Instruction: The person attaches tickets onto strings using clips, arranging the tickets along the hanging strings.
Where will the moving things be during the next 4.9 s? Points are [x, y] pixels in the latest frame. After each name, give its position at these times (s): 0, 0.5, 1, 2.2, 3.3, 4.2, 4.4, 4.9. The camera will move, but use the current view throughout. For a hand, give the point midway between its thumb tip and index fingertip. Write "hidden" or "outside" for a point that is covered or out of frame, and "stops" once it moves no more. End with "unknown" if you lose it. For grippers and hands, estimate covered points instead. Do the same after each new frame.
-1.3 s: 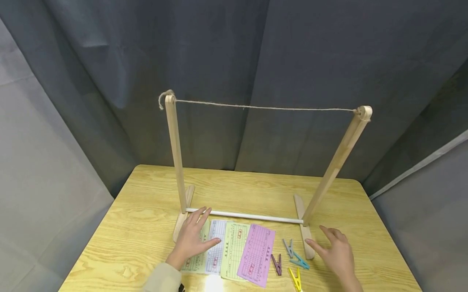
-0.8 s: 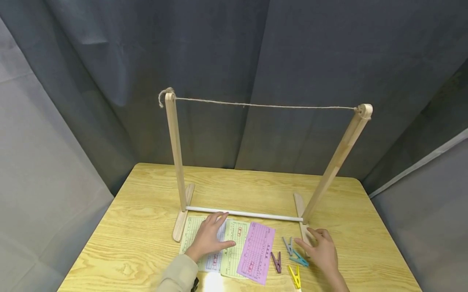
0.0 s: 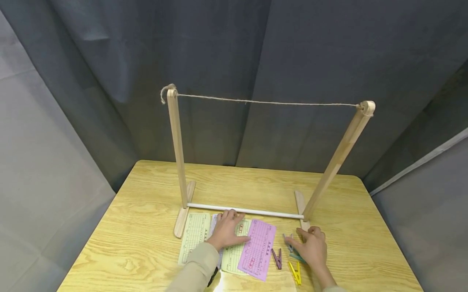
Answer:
pink paper ticket: [257, 250] [257, 250] [257, 250] [252, 240] [248, 224] [237, 210] [234, 208] [227, 200]
gray clothespin: [289, 242] [289, 242] [289, 240] [292, 237] [297, 230] [297, 217] [296, 214] [294, 202]
left hand: [254, 223] [262, 224] [263, 226] [258, 221] [256, 215] [242, 203] [239, 200] [232, 192]
right hand: [297, 231] [294, 234] [293, 234] [297, 229] [303, 224] [301, 211] [301, 208] [299, 195]

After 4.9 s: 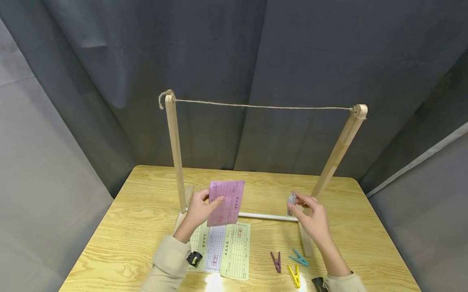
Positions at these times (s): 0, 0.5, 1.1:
pink paper ticket: [225, 203] [221, 194] [215, 180]
gray clothespin: [291, 204] [285, 192] [274, 171]
left hand: [230, 196] [225, 188] [219, 172]
right hand: [297, 197] [291, 186] [281, 167]

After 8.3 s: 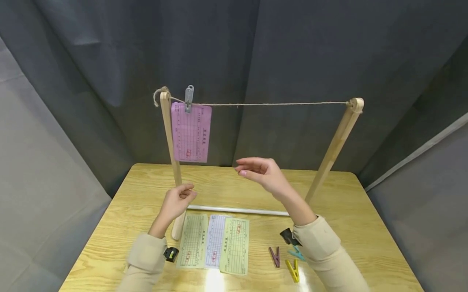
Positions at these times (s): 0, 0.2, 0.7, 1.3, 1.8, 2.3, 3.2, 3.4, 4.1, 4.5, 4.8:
blue clothespin: [297, 254] [297, 254] [297, 254] [297, 254] [297, 254] [297, 254] [297, 249] [297, 249] [300, 244] [297, 240] [295, 235]
left hand: [203, 188] [207, 196] [213, 207] [220, 215] [230, 218] [235, 220] [235, 223] [235, 224] [236, 223] [235, 220] [236, 217]
right hand: [246, 168] [251, 177] [261, 194] [284, 211] [300, 227] [300, 243] [298, 246] [299, 246] [301, 239] [299, 235] [298, 230]

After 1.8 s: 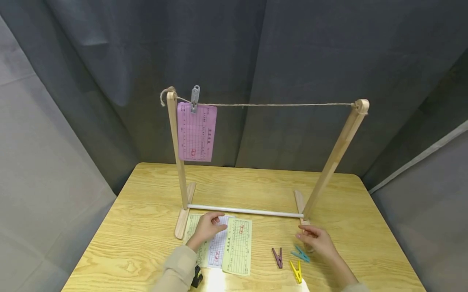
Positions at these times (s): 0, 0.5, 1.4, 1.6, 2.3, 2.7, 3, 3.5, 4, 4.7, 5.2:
pale green paper ticket: [238, 247] [238, 247] [238, 248] [238, 249] [239, 250] [238, 245] [239, 240] [241, 232] [245, 219] [248, 208] [249, 197]
blue clothespin: [301, 255] [301, 255] [300, 249] [301, 249] [303, 244] [301, 240] [299, 236] [298, 229] [297, 219] [298, 207] [301, 199]
left hand: [233, 218] [238, 220] [238, 223] [237, 224] [239, 223] [239, 220] [239, 217] [241, 215] [242, 207] [242, 193] [240, 179]
right hand: [303, 228] [303, 244] [301, 247] [301, 247] [304, 240] [302, 236] [301, 231] [301, 219] [300, 210] [302, 198] [305, 190]

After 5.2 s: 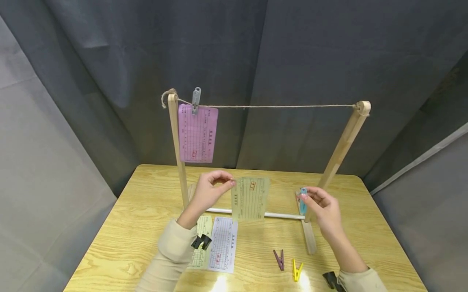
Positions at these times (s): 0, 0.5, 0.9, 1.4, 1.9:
pale green paper ticket: [250, 199] [247, 187] [244, 174] [238, 158] [236, 149]
blue clothespin: [303, 201] [307, 183] [309, 166] [305, 149] [296, 130]
left hand: [241, 180] [236, 169] [233, 155] [228, 135] [229, 123]
right hand: [306, 192] [310, 175] [311, 159] [309, 143] [302, 124]

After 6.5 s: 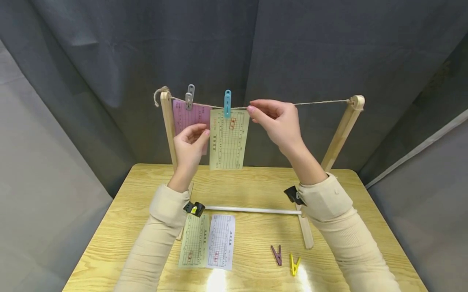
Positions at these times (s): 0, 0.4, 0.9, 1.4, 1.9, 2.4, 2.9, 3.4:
left hand: [215, 129] [209, 143] [207, 170] [211, 192] [210, 207] [211, 214] [213, 218] [219, 218]
right hand: [256, 108] [267, 126] [279, 156] [287, 182] [291, 207] [296, 227] [301, 251] [300, 256]

